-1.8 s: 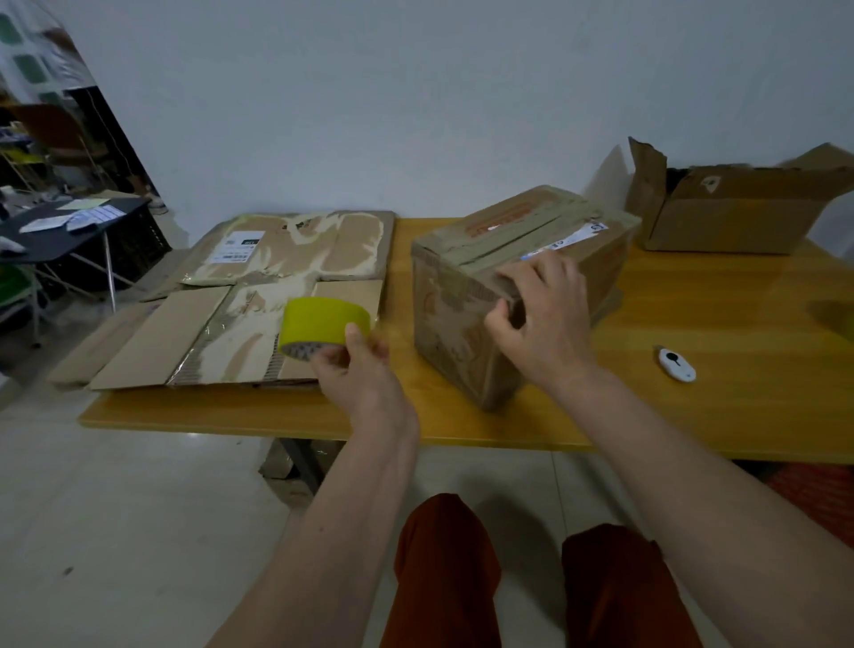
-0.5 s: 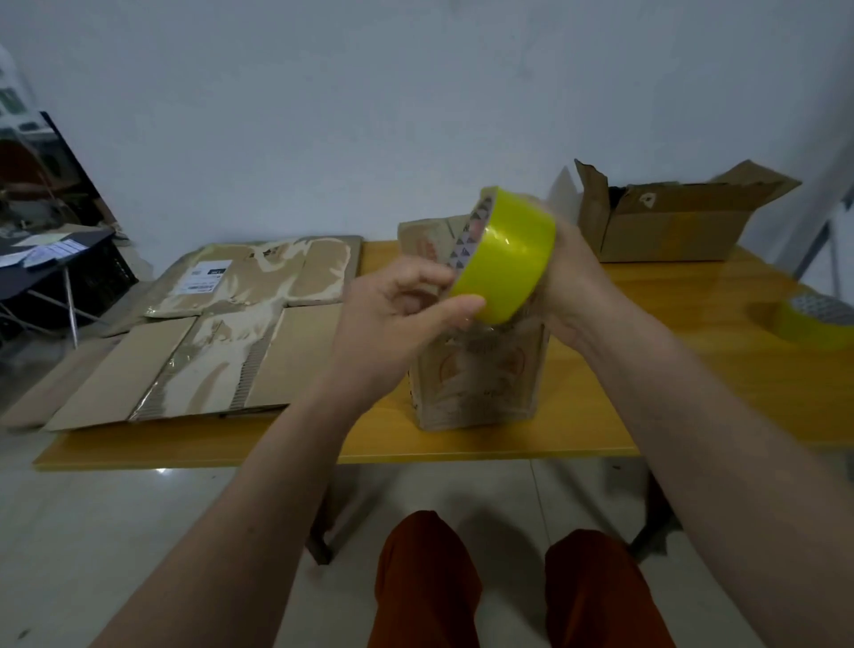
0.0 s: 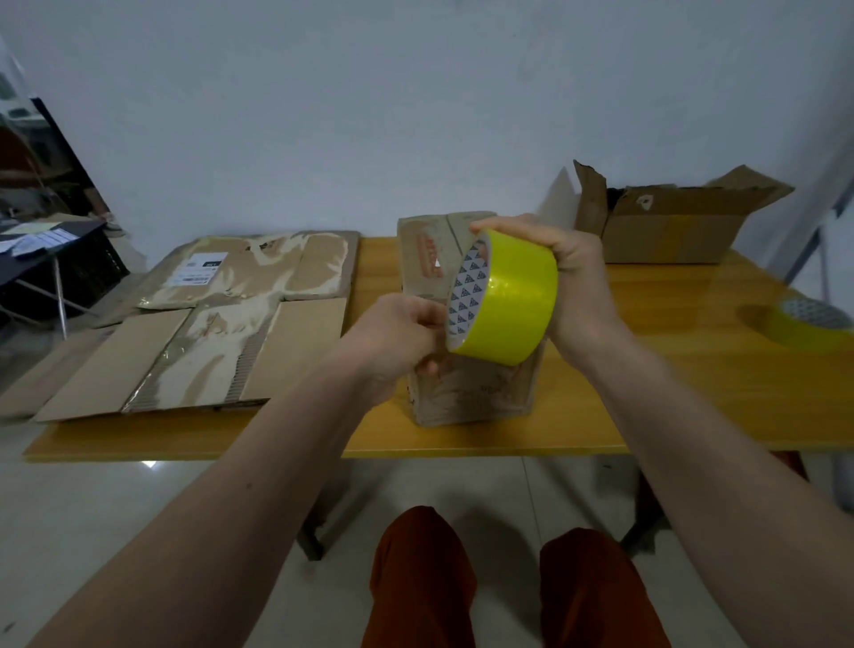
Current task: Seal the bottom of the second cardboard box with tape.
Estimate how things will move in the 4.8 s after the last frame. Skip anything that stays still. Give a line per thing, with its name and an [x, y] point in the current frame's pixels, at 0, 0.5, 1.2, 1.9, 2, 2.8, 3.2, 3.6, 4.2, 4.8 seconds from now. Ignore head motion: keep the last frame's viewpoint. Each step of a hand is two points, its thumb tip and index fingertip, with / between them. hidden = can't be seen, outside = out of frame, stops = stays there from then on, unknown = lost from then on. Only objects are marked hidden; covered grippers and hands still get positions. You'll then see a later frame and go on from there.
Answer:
yellow tape roll: [502, 297] [571, 236] [529, 265] [489, 263] [488, 263] [494, 269] [599, 283] [582, 317] [579, 321] [574, 318]
cardboard box with red print: [467, 327] [467, 327] [467, 327] [467, 327] [467, 327] [467, 313] [475, 305] stops
left hand: [458, 341]/[476, 338] [467, 328]/[466, 308] [439, 313]/[449, 314] [381, 280]/[389, 307] [389, 281]/[392, 311] [439, 360]/[418, 287] [433, 363]/[426, 287] [444, 357]/[435, 292] [516, 296]/[517, 258] [466, 248]/[445, 275]
right hand: [496, 253]/[476, 223] [550, 241]/[560, 230] [557, 269]/[544, 246] [520, 249]/[505, 208] [518, 249]/[504, 210] [502, 267]/[503, 196] [619, 269]/[572, 225] [601, 300]/[557, 270] [594, 300]/[558, 268] [589, 301]/[579, 272]

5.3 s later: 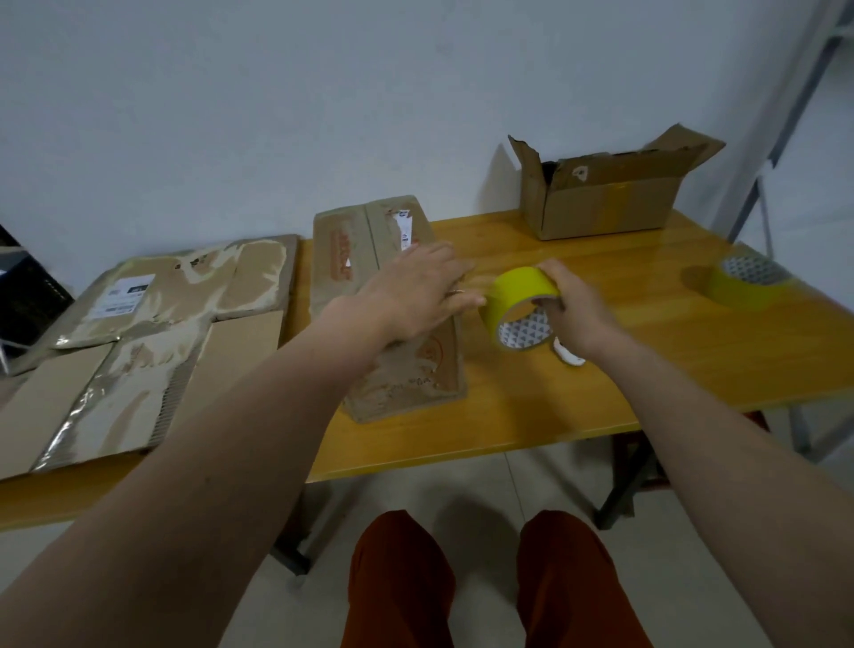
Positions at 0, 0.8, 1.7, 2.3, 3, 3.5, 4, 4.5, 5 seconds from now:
yellow tape roll: [522, 309] [497, 317] [518, 252] [528, 192] [543, 331] stops
cardboard box with red print: [387, 307] [382, 306] [382, 306] [382, 306] [382, 306] [382, 306] [356, 312] stops
small white box cutter: [567, 353] [564, 347] [493, 278] [555, 333] [622, 359] [619, 362] stops
left hand: [482, 294]/[476, 256] [522, 315]/[484, 298] [496, 275]/[509, 253] [519, 227]/[523, 192] [563, 369]/[544, 347] [510, 342]/[509, 296] [406, 304]/[367, 252] [410, 309]/[369, 249] [410, 311]/[371, 246]
right hand: [544, 294]/[526, 278] [566, 338]/[580, 332] [481, 280]/[481, 263] [548, 331]/[546, 325] [618, 349]/[631, 355] [581, 316]/[584, 303] [431, 320]/[444, 279] [438, 309]/[452, 280] [476, 312]/[463, 286]

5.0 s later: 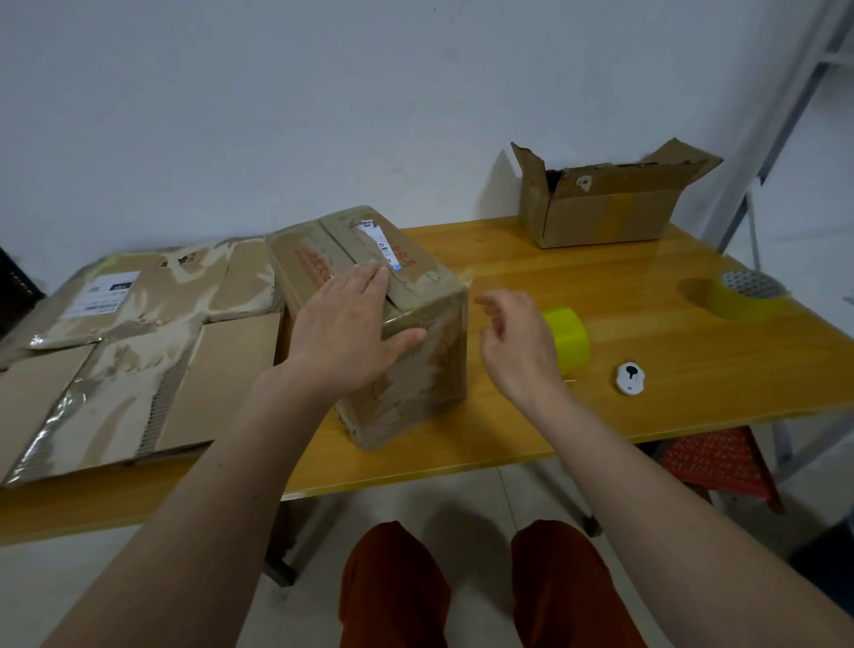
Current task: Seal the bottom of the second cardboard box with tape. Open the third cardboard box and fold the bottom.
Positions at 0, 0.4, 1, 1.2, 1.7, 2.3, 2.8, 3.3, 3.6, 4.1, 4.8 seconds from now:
cardboard box with red print: [374, 321] [370, 322] [371, 321] [375, 319] [382, 319] [379, 319] [360, 330] [381, 312] [354, 319] [320, 328] [351, 292]
left hand: [428, 320]/[386, 251] [426, 323]/[385, 254] [436, 325]/[392, 248] [432, 313]/[399, 250] [372, 310]/[367, 304] [365, 384]/[323, 341] [283, 293]/[315, 275] [330, 294]/[361, 290] [249, 330]/[277, 304] [261, 330]/[257, 315] [341, 316]/[299, 299]
right hand: [492, 322]/[478, 295] [446, 305]/[445, 267] [458, 283]/[449, 261] [456, 270]/[440, 285] [432, 263]/[423, 249] [340, 331]/[315, 290] [367, 250]/[364, 260] [467, 268]/[455, 266] [479, 342]/[486, 357] [417, 301]/[405, 277] [481, 336]/[447, 279]

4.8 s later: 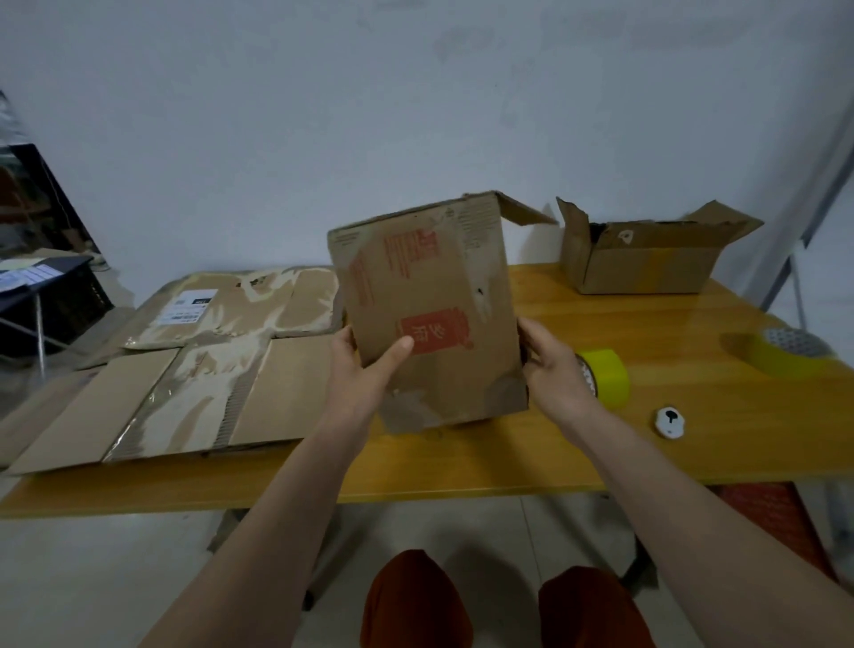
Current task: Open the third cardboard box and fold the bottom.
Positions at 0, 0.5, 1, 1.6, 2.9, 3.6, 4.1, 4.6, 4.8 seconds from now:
cardboard box with red print: [430, 314] [400, 344] [399, 351] [465, 237] [641, 192] [646, 178] stops
cardboard box with torn patches: [213, 353] [213, 353] [213, 353] [213, 353] [213, 353] [213, 353] [214, 352] [196, 348] [228, 334]
left hand: [411, 336]/[371, 320] [343, 260]/[249, 250] [246, 302]/[264, 317] [308, 211]/[353, 205] [612, 139]/[611, 156] [443, 374]/[427, 355] [318, 444]/[292, 409] [262, 356]/[262, 331] [287, 298]/[292, 281]
right hand: [529, 365]/[501, 312] [532, 311]/[499, 277] [561, 347]/[522, 308] [609, 226]/[679, 257] [707, 181]/[706, 186] [489, 348]/[484, 324] [360, 440]/[364, 410] [380, 408]/[384, 388] [389, 341]/[392, 340]

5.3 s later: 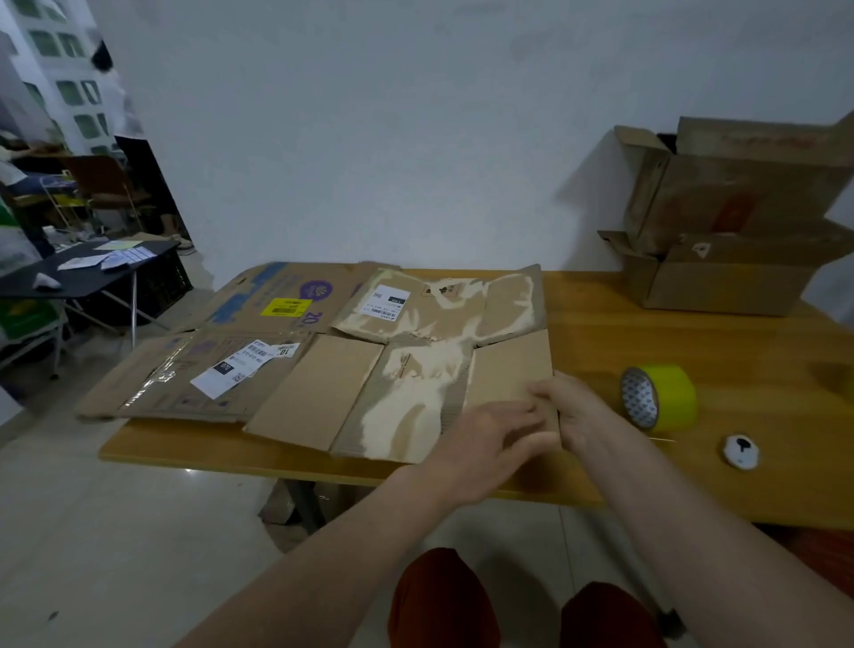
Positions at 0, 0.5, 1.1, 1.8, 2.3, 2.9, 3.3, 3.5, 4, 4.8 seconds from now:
cardboard box with torn patches: [427, 353] [432, 365] [445, 374] [465, 363] [467, 302] [514, 266] [525, 319] [523, 330] [525, 334] [528, 305]
left hand: [553, 431]/[552, 415] [364, 417]/[303, 405] [393, 387]/[392, 368] [399, 381]/[392, 386] [382, 239]/[391, 249] [501, 163]/[512, 175] [499, 214]/[536, 225] [492, 233]/[540, 231] [462, 209]/[495, 207] [330, 185]/[333, 168]
right hand: [526, 391]/[517, 377] [546, 408]/[541, 406] [481, 404]/[494, 401] [431, 376]/[450, 389] [468, 195]/[479, 223] [578, 67]/[604, 112] [609, 154]/[646, 137] [622, 178]/[649, 153] [679, 180]/[673, 175] [770, 154]/[759, 111]

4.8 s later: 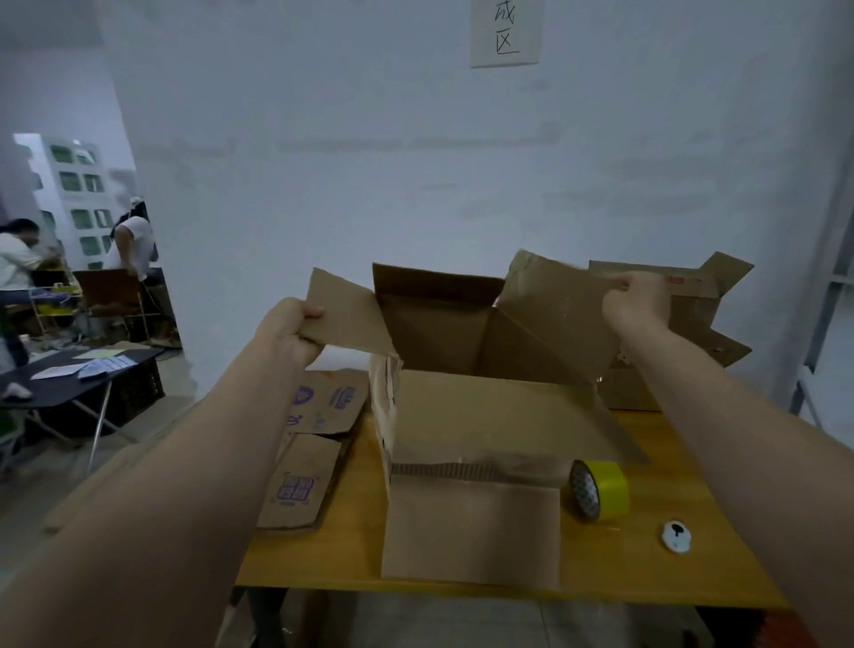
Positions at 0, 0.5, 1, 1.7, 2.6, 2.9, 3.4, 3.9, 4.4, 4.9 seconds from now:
cardboard box with torn patches: [474, 408] [480, 421] [465, 424] [459, 447] [464, 459] [463, 459] [459, 457] [460, 454] [457, 452] [471, 452]
left hand: [323, 319]/[326, 306] [319, 336]/[320, 323] [346, 365]/[353, 383] [362, 414]/[369, 418] [351, 426]/[292, 394] [353, 469]/[382, 417] [394, 424]/[370, 397] [392, 425]/[385, 412] [368, 426]/[374, 422] [392, 423]/[397, 394]
right hand: [624, 301]/[615, 273] [639, 317]/[627, 298] [621, 330]/[616, 305] [560, 409]/[568, 398] [569, 425]/[602, 368] [565, 455]/[527, 415] [524, 429]/[526, 448] [523, 436]/[523, 418] [519, 425]/[525, 429] [539, 430]/[542, 437]

